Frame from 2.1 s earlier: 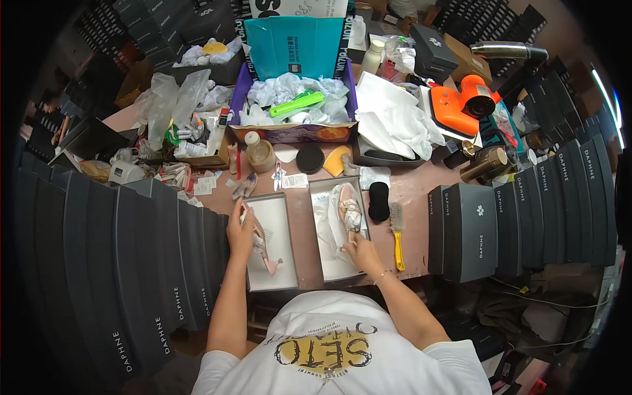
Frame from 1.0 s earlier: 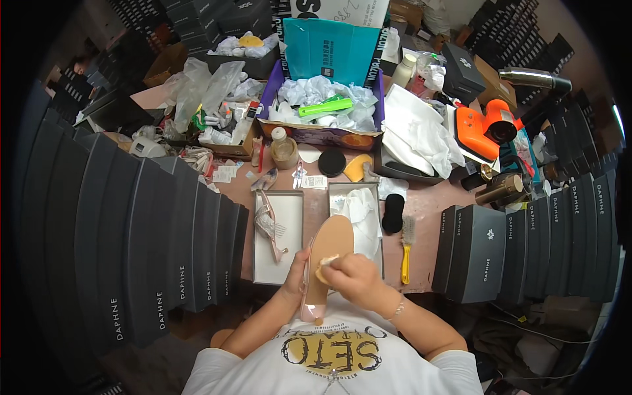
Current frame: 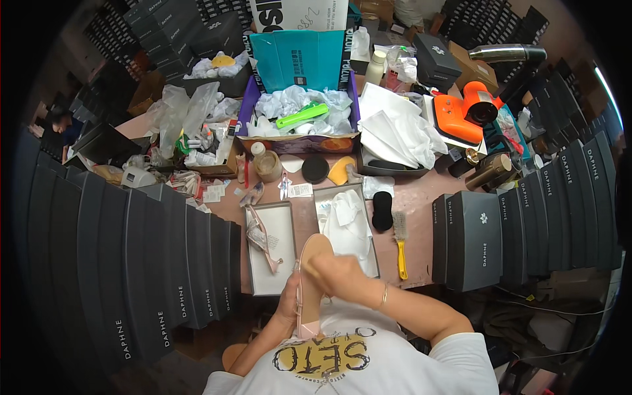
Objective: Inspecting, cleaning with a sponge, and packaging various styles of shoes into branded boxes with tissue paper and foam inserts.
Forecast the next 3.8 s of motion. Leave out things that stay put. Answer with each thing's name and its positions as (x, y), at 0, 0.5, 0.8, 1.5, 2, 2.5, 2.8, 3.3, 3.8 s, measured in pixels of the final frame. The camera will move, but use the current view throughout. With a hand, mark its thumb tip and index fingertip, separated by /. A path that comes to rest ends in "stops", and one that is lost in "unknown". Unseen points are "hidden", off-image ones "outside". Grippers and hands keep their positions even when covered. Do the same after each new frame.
pink heeled sandal: (312, 283) (318, 272) (323, 265) (308, 227) (321, 255) (324, 271) (317, 259) (318, 250) (321, 248)
beige cleaning pad: (312, 265) (369, 222) (309, 274) (343, 163) stops
yellow sponge: (341, 171) (341, 171) (341, 171) (341, 171) (341, 171) (333, 175) (336, 178) (334, 173) (374, 157)
left hand: (292, 266)/(321, 269) (287, 267)/(327, 260) (289, 259)/(324, 255) (306, 233)/(280, 220) (314, 255)/(304, 235) (322, 279)/(312, 257) (318, 271)/(307, 250) (317, 268)/(306, 245) (318, 265)/(307, 243)
right hand: (310, 274)/(315, 268) (366, 219)/(363, 217) (329, 268)/(320, 256) (326, 253)/(323, 213) (335, 262)/(336, 236) (333, 184)/(338, 178) (337, 188)/(341, 178) (340, 182)/(343, 180) (381, 164)/(385, 165)

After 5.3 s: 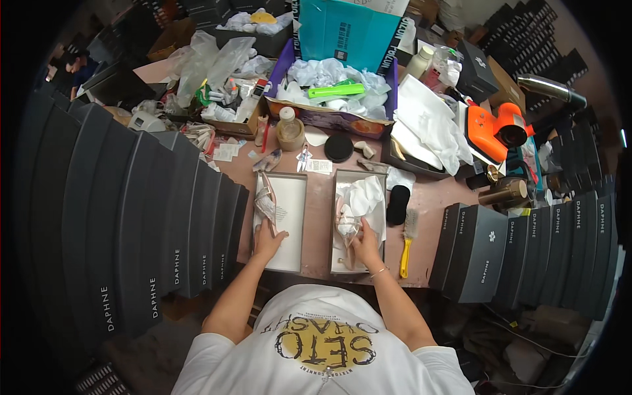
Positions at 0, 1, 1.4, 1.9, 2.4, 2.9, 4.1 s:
pink heeled sandal: (267, 205) (290, 222) (296, 228) (294, 245) (301, 243) (293, 242) (269, 210)
left hand: (283, 234)/(269, 219) (282, 232)/(280, 227) (282, 237)/(287, 235) (247, 236)/(264, 233) (249, 246)/(263, 253) (237, 240)/(258, 252) (283, 236)/(269, 216)
right hand: (352, 238)/(363, 217) (348, 250)/(354, 241) (316, 273)/(321, 260) (340, 244)/(328, 252) unknown

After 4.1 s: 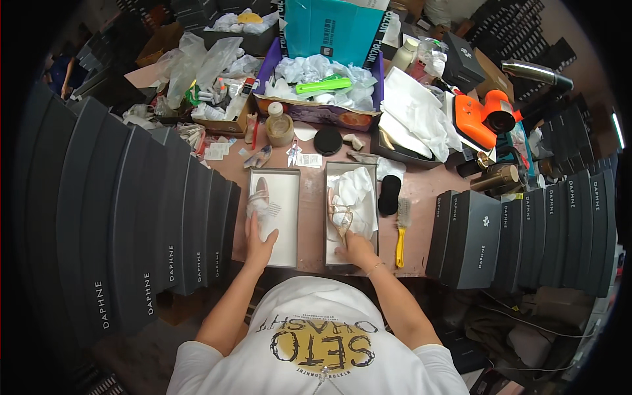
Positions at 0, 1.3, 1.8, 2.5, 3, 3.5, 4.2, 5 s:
pink heeled sandal: (339, 215) (295, 250) (296, 240) (427, 238) (426, 237) (409, 280) (422, 261) (364, 270)
pink heeled sandal: (261, 205) (257, 221) stops
white shoe dust bag: (354, 192) (354, 192) (354, 192) (357, 189) (346, 229) (313, 178) (315, 183) (301, 206)
left hand: (276, 231)/(261, 212) (277, 232)/(297, 229) (286, 218)/(305, 217) (334, 161)/(336, 156) (304, 185)/(302, 183) (355, 196)/(354, 186) (349, 223)/(341, 218) (295, 240)/(293, 226)
right hand: (342, 244)/(351, 237) (315, 268)/(308, 249) (326, 262)/(327, 236) (408, 264)/(420, 236) (408, 259)/(417, 231) (392, 293)/(404, 273) (402, 283)/(409, 254) (371, 287)/(368, 252)

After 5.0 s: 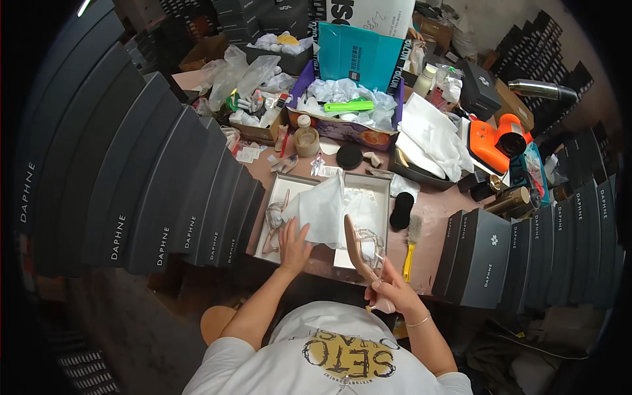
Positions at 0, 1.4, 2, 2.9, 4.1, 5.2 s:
pink heeled sandal: (364, 260) (350, 259) (407, 270) hidden hidden hidden
white shoe dust bag: (318, 209) (349, 214) (406, 232) (431, 241) (434, 247) (434, 247)
white shoe dust bag: (362, 215) (362, 215) (362, 215) (362, 215) (366, 253) (222, 302)
left hand: (309, 241)/(308, 227) (321, 252)/(323, 235) (375, 260)/(383, 253) (274, 239)/(269, 226) (318, 239)/(320, 235) (221, 305)/(219, 291)
right hand: (372, 286)/(374, 256) (361, 259)/(340, 256) (413, 260)/(405, 255) (398, 276)/(402, 271) (412, 241)/(415, 234) (276, 232)/(303, 208)

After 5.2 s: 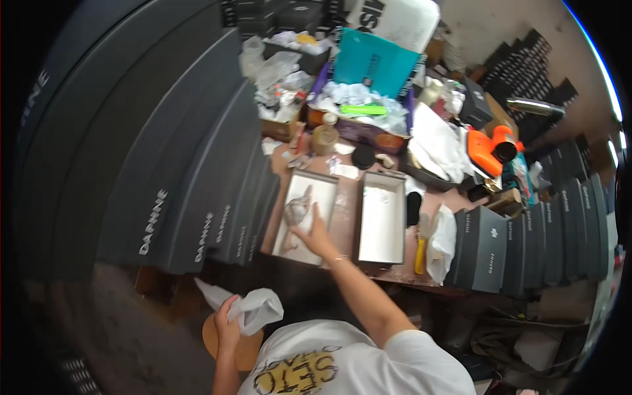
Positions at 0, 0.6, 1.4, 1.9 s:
pink heeled sandal: (297, 213) (300, 211) (403, 243) (400, 235)
white shoe dust bag: (247, 306) (282, 304) (407, 205) (390, 192)
left hand: (237, 311)/(235, 296) (263, 309)/(268, 298) (383, 224)/(387, 212) (382, 221)/(386, 211)
right hand: (293, 230)/(318, 205) (291, 235)/(306, 208) (394, 256)/(397, 225) (407, 234)/(395, 232)

